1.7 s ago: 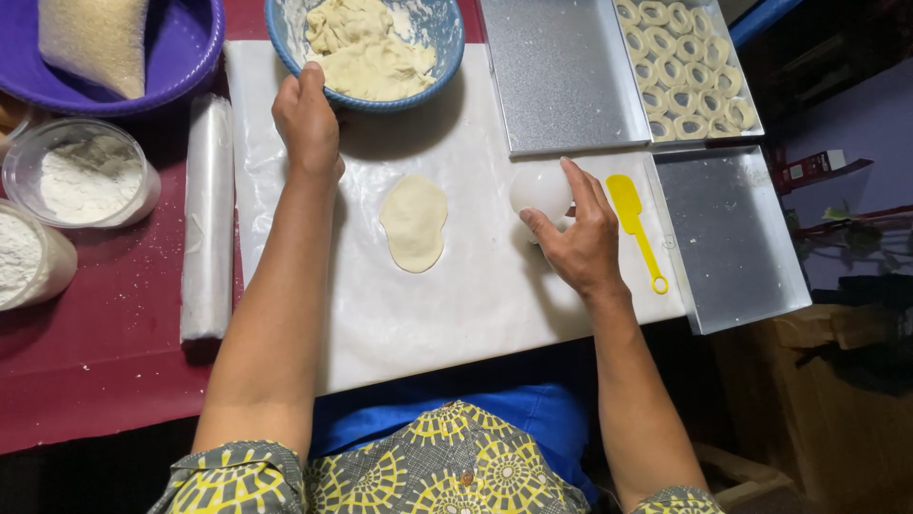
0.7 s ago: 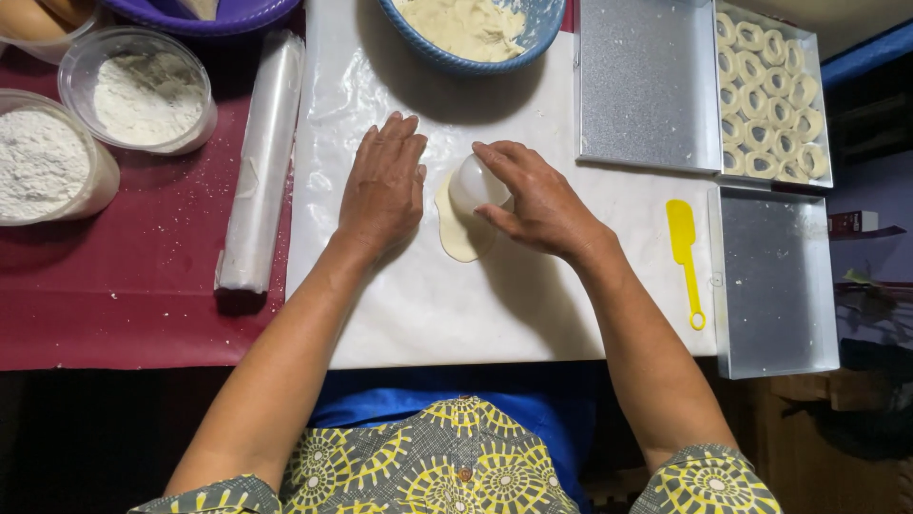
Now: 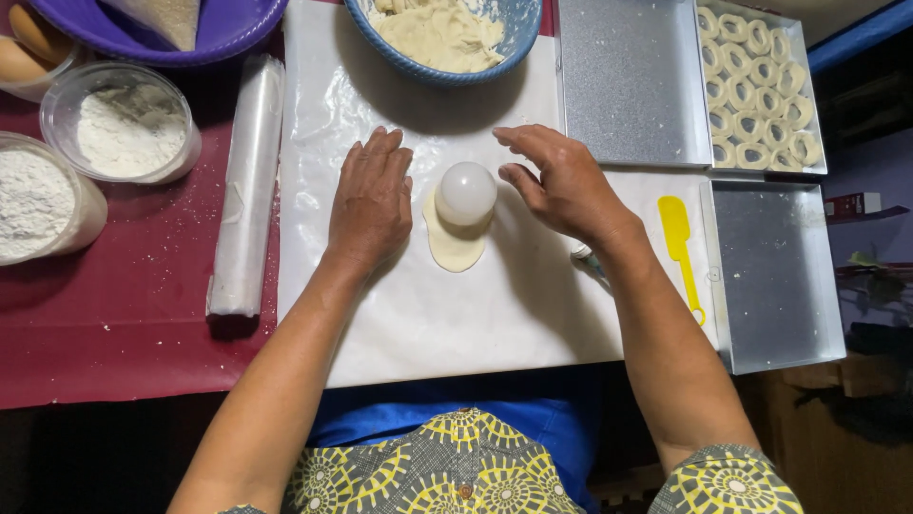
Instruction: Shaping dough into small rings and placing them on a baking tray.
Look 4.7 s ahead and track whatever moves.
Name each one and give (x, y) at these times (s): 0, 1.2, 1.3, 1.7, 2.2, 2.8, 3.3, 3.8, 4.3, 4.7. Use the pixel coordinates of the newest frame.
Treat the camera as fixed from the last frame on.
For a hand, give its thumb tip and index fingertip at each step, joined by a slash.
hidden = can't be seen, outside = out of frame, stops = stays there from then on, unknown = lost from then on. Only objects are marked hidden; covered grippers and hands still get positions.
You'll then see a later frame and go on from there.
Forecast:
translucent white plastic cup: (465, 194) (450, 203) (451, 202) (449, 195) (450, 206) (456, 194) stops
left hand: (403, 184)/(407, 155) (411, 181)/(395, 132) stops
right hand: (502, 170)/(499, 132) (469, 234)/(446, 172) (467, 232)/(449, 172) (441, 215)/(470, 169) (487, 222)/(441, 180) (449, 219)/(473, 174) (481, 224)/(444, 166) (478, 227)/(457, 167) (449, 222)/(470, 176) (445, 231)/(454, 148)

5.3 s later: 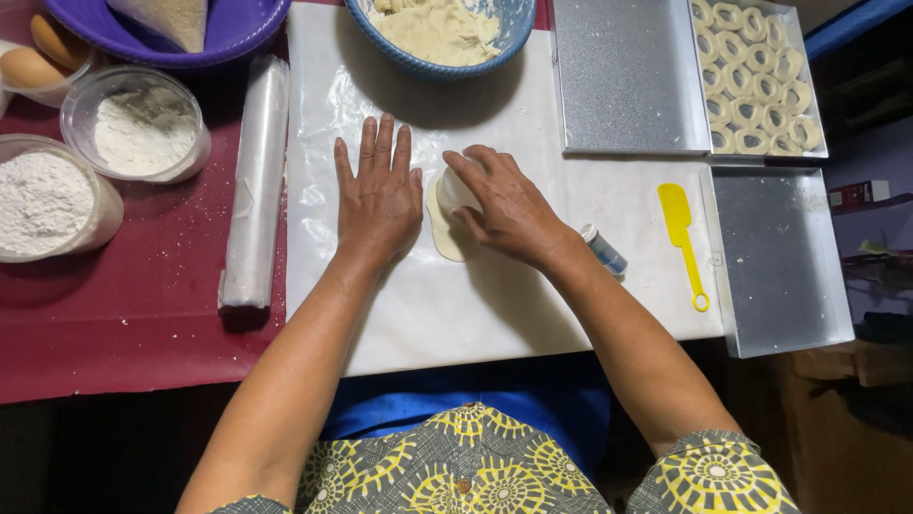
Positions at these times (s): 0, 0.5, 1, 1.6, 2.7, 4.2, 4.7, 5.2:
translucent white plastic cup: (459, 188) (602, 190) (619, 198) stops
small grey cylindrical cutter: (603, 250) (603, 250) (600, 245) (511, 192) (453, 190) (455, 195) stops
right hand: (456, 218)/(448, 155) (592, 208)/(613, 154) (597, 247)/(614, 234) (519, 203)/(519, 177) (475, 197)/(462, 176) (471, 196)/(468, 188) (462, 193)/(475, 182) (470, 194)/(478, 178)

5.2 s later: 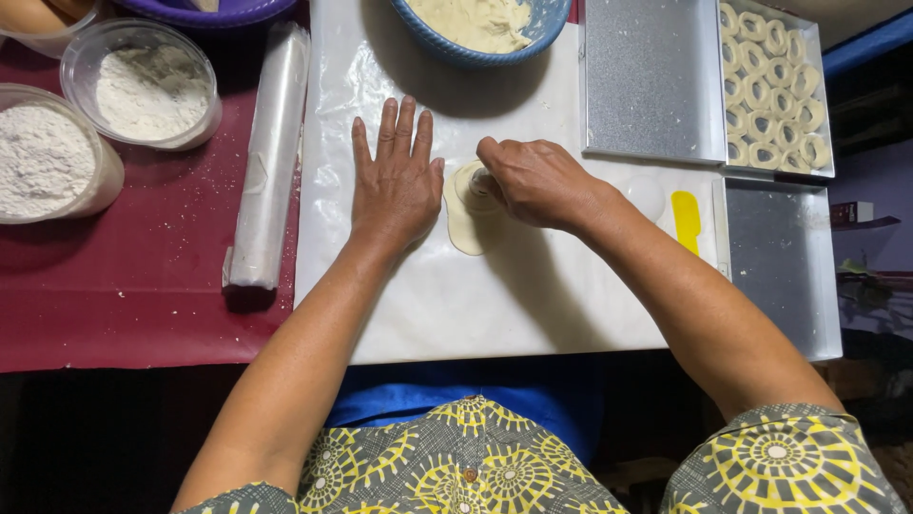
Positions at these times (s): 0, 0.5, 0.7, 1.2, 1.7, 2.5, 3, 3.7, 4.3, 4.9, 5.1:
small grey cylindrical cutter: (484, 183) (479, 184) (478, 185) (587, 240) hidden hidden (605, 236) stops
pale dough piece (ring): (465, 190) (465, 190) (465, 190) (465, 190) (465, 190) (480, 180) stops
pale dough scrap: hidden hidden hidden hidden hidden (474, 226) (463, 227) (461, 227) (460, 231) (427, 235) (430, 234)
left hand: (440, 163)/(423, 113) (440, 163)/(423, 114) (441, 164)/(424, 115) (439, 163)/(429, 116) (455, 176)/(454, 147) (447, 177)/(457, 157) (431, 187)/(439, 186) (444, 216)/(453, 179) (441, 250)/(467, 212) (422, 225)/(422, 219) (421, 224)/(422, 219)
right hand: (491, 184)/(500, 168) (486, 181)/(487, 171) (498, 188)/(484, 179) (592, 253)/(601, 240) (536, 179)/(530, 171) (501, 153)/(504, 146) (491, 239)/(492, 227) (481, 227)/(488, 222) (470, 246)/(480, 237) (500, 190)/(495, 182) (484, 181)/(482, 175)

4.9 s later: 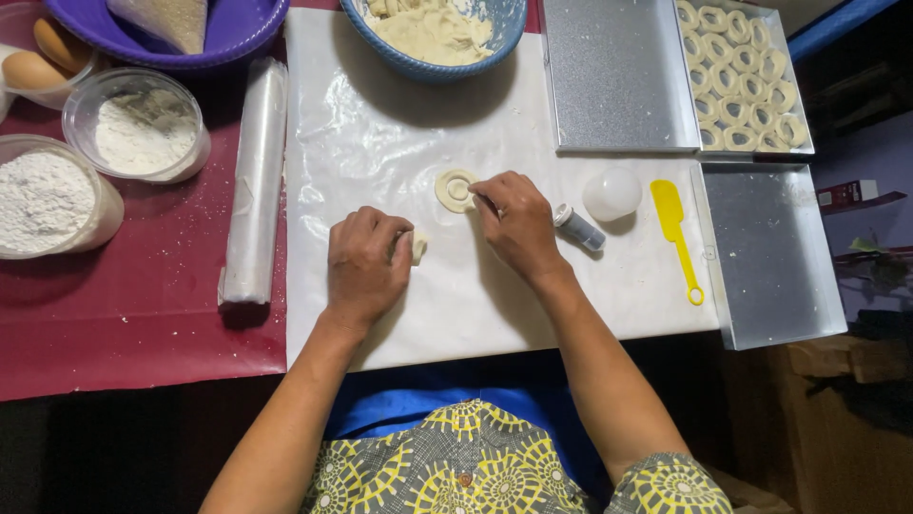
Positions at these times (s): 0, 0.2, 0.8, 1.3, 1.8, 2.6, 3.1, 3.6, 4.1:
pale dough piece (ring): (456, 190) (456, 190) (456, 190) (456, 190) (462, 194) (463, 194) (472, 193) (510, 181) (602, 157)
left hand: (407, 238)/(406, 233) (405, 237)/(406, 232) (405, 236)/(407, 233) (407, 238)/(410, 230) (451, 183)/(449, 161) (457, 178)/(452, 176) (457, 182)/(456, 175) (494, 163)/(492, 152) (542, 156)/(543, 140)
right hand: (478, 198)/(473, 190) (464, 191)/(461, 185) (466, 191)/(469, 184) (421, 241)/(425, 235) (475, 184)/(477, 170) (479, 192)/(484, 180) (488, 187)/(488, 183) (530, 169)/(525, 166) (619, 147)/(614, 147)

